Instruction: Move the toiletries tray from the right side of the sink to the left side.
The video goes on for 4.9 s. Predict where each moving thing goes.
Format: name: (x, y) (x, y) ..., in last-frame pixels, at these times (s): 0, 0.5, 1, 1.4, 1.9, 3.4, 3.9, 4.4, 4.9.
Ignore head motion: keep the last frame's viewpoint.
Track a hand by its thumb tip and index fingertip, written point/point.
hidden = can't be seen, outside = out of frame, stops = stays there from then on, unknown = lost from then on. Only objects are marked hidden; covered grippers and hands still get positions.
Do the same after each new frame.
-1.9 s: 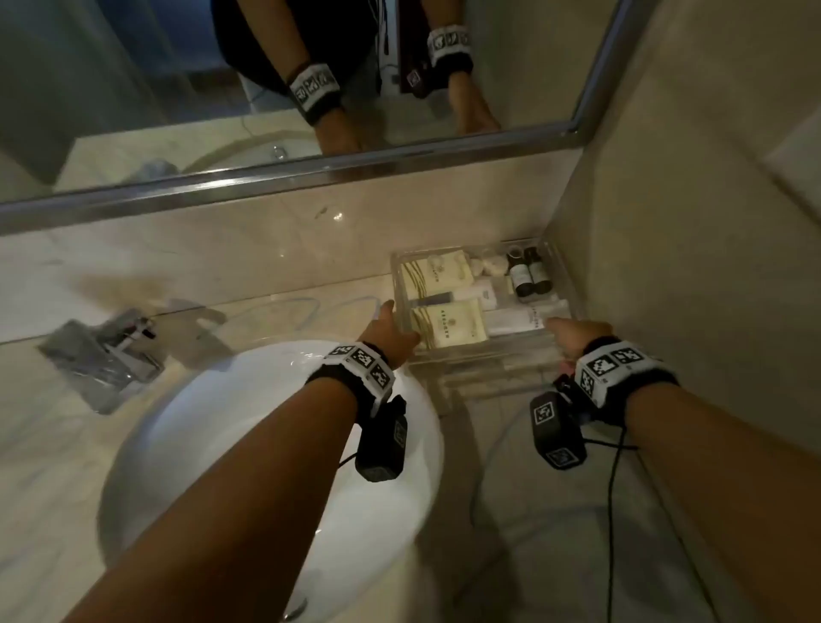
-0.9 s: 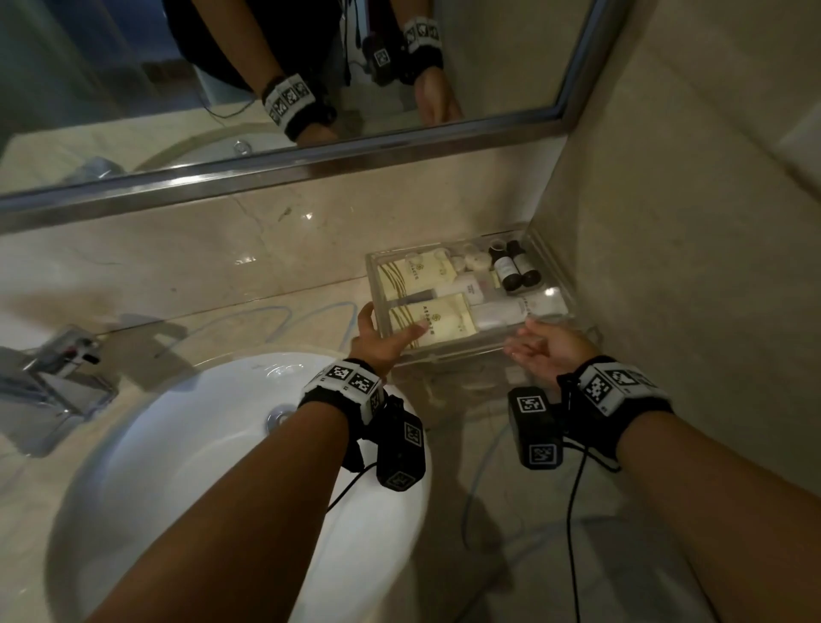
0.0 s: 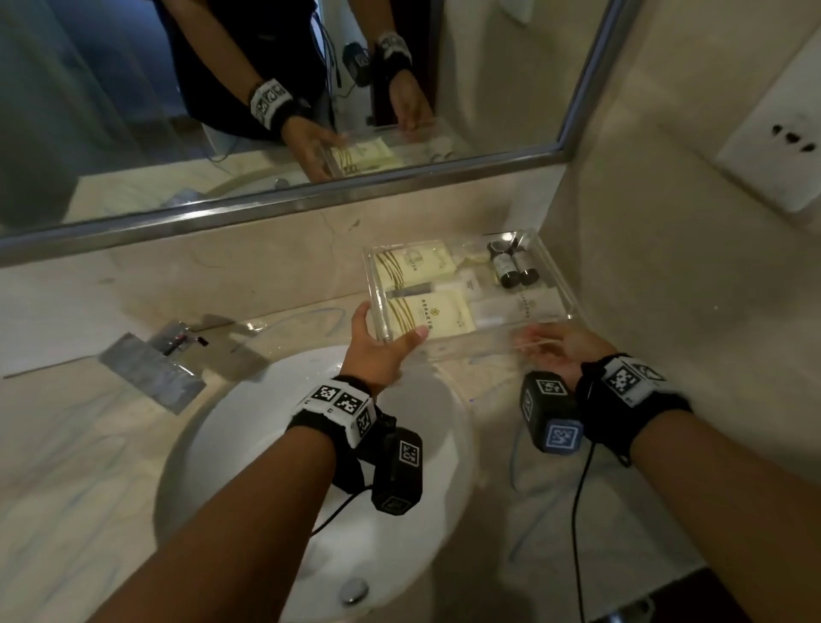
clear plastic toiletries tray: (464, 290) (393, 308) (267, 346) (90, 382) outside outside outside outside outside
left hand: (421, 330)/(372, 303) (327, 352)/(268, 313) (192, 409)/(130, 370) outside outside outside outside outside outside
right hand: (529, 332)/(527, 332) (481, 342)/(485, 347) (395, 369)/(418, 376) (256, 386)/(281, 347) (51, 439)/(79, 400) (53, 483)/(59, 440) (80, 468)/(102, 422) (107, 427)/(128, 396) (11, 533)/(47, 474)

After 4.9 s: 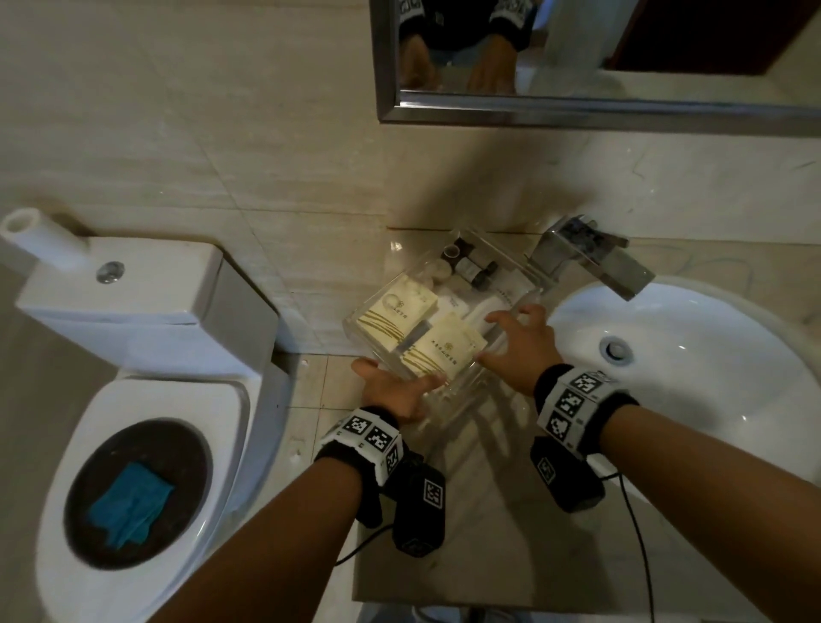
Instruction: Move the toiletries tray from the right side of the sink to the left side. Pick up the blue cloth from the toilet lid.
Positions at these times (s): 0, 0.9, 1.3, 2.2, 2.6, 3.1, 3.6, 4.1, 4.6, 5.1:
clear plastic toiletries tray: (444, 317) (446, 320) (451, 318) (433, 316) (448, 300) (458, 294) (461, 293) (441, 291) stops
left hand: (442, 374)/(387, 362) (396, 334)/(341, 322) (403, 318)/(396, 298) (393, 334)/(368, 323) (412, 321)/(387, 313) (412, 311)/(396, 300) (413, 309)/(402, 306) (338, 315)/(316, 283) (129, 497)/(82, 440) outside
right hand: (475, 354)/(486, 317) (489, 360)/(498, 334) (496, 356)/(518, 338) (499, 335)/(505, 315) (508, 302)/(520, 281) (517, 305)/(518, 276) (517, 319)/(529, 282) (449, 302)/(454, 282) (267, 404)/(260, 373) (57, 544)/(49, 511)

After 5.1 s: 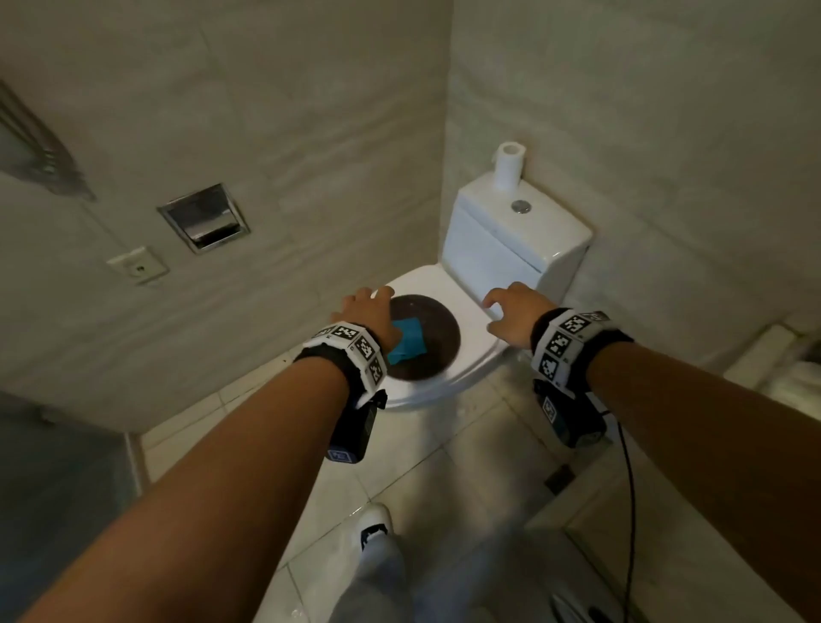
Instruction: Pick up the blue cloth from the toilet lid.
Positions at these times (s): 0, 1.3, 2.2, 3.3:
blue cloth: (407, 339) (403, 339) (410, 301) (508, 302)
left hand: (398, 333)/(389, 295) (389, 339)/(382, 322) (390, 292)/(390, 285) (507, 251)/(504, 258)
right hand: (488, 323)/(484, 304) (417, 336)/(418, 321) (428, 304)/(424, 293) (529, 297)/(532, 290)

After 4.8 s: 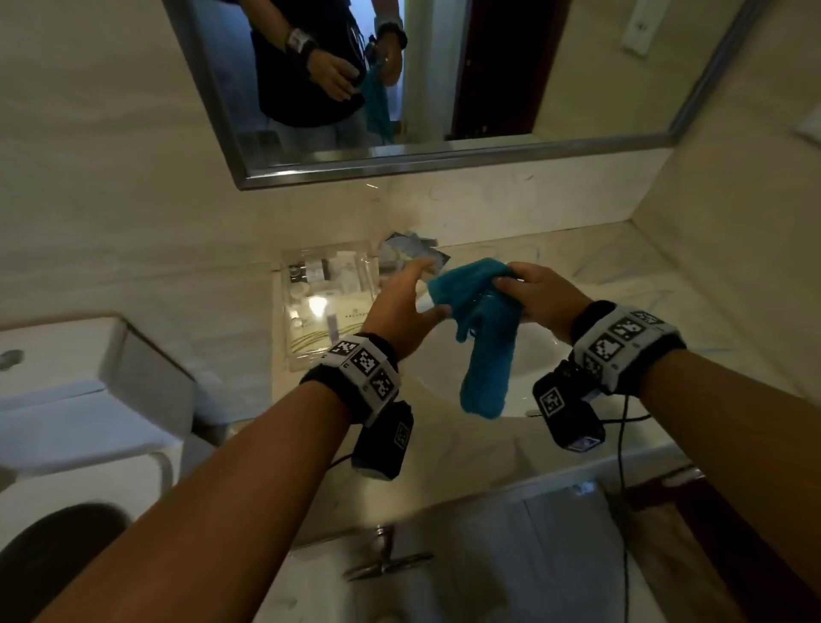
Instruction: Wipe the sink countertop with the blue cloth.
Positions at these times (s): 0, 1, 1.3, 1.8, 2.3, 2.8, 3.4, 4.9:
blue cloth: (485, 324) (563, 261) (548, 263) (524, 256) (463, 262) (426, 262) (458, 254) (481, 255)
left hand: (449, 305)/(438, 264) (549, 240)/(556, 232) (540, 241)/(536, 238) (497, 265)/(489, 255) (459, 279)/(443, 264) (452, 286)/(435, 266) (458, 271)/(440, 257) (469, 262)/(452, 250)
right hand: (493, 279)/(486, 281) (560, 250)/(557, 240) (539, 251)/(532, 240) (518, 240)/(506, 238) (469, 264)/(458, 253) (439, 268)/(419, 259) (464, 254)/(451, 252) (490, 255)/(475, 253)

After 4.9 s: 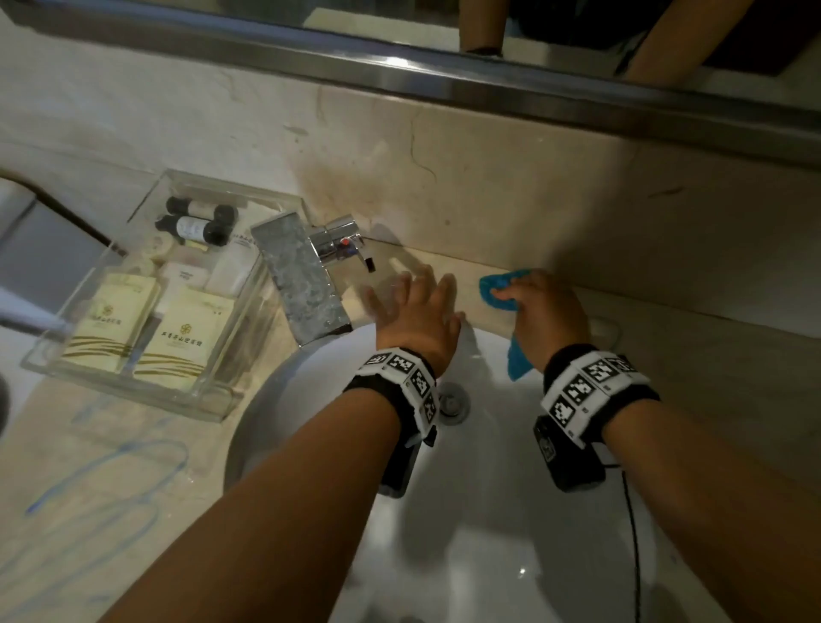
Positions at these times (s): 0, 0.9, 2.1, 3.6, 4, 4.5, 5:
blue cloth: (504, 298) (534, 308) (556, 309) (590, 323) (568, 326) (597, 333) (603, 344)
left hand: (459, 309)/(449, 270) (478, 307)/(464, 266) (491, 318)/(466, 261) (492, 319)/(468, 259) (491, 321)/(465, 264) (563, 337)/(549, 281) (567, 351)/(549, 281)
right hand: (518, 306)/(497, 288) (538, 310)/(533, 282) (562, 316)/(557, 286) (599, 326)/(589, 295) (562, 317)/(553, 311) (590, 340)/(593, 321) (615, 342)/(589, 320)

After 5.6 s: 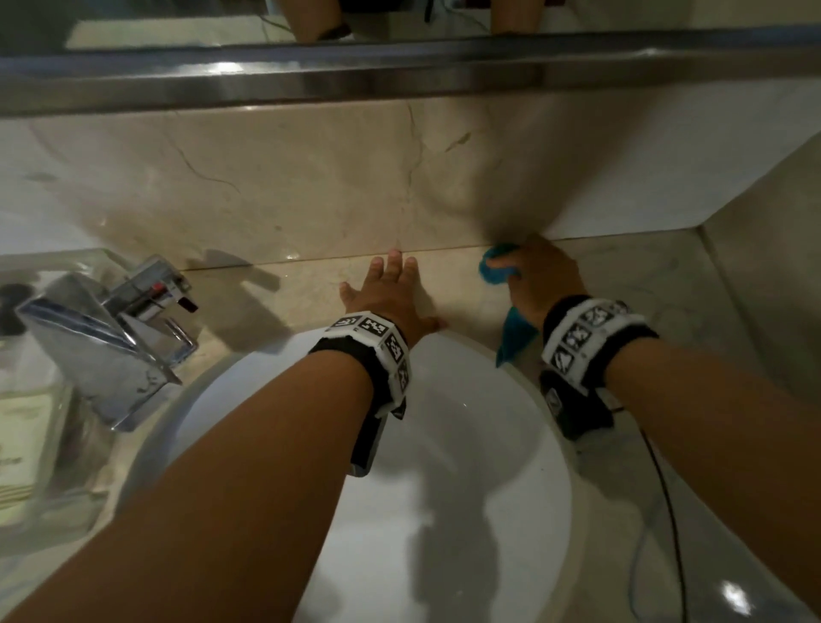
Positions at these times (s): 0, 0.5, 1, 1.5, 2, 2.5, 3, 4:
blue cloth: (503, 275) (499, 278) (508, 277) (511, 286) (465, 291) (480, 305) (486, 320) (487, 308)
right hand: (512, 272)/(492, 259) (508, 277)/(493, 263) (514, 278)/(498, 262) (505, 297)/(503, 271) (459, 302)/(467, 303) (493, 313)/(465, 293) (488, 342)/(478, 319) (486, 328)/(488, 313)

